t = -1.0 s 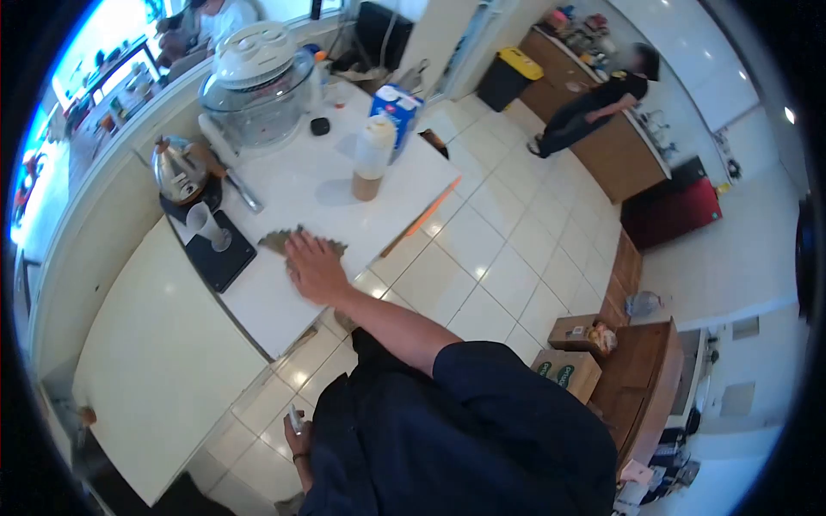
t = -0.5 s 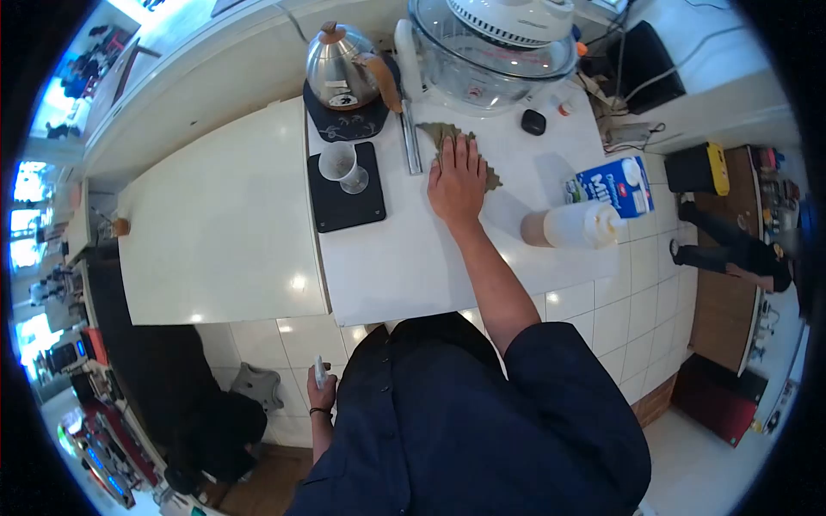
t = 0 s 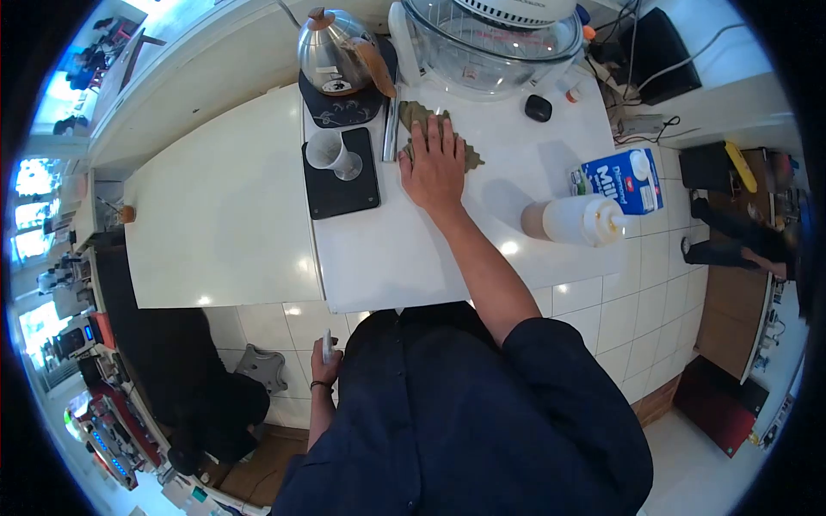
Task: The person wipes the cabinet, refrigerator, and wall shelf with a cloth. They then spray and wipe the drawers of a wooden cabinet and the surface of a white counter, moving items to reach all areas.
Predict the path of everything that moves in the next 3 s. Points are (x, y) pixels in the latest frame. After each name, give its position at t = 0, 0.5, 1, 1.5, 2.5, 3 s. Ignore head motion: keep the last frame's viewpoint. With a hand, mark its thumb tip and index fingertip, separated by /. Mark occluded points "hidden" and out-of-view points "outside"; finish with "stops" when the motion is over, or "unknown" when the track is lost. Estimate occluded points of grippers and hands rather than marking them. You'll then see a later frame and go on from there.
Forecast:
olive green cloth: (436, 135) (415, 271) (428, 199) (431, 130) (478, 274) (510, 280)
small white spray bottle: (328, 347) (306, 347) (307, 360) (322, 373) (305, 375) (333, 355)
left hand: (339, 353)/(334, 341) (319, 353)/(316, 341) (319, 363)/(314, 353) (334, 376)/(327, 365) (316, 381)/(312, 370) (344, 359)/(341, 347)
right hand: (407, 155)/(420, 124) (399, 295)/(398, 266) (410, 217)/(415, 188) (409, 146)/(408, 123) (456, 287)/(469, 266) (495, 297)/(505, 277)

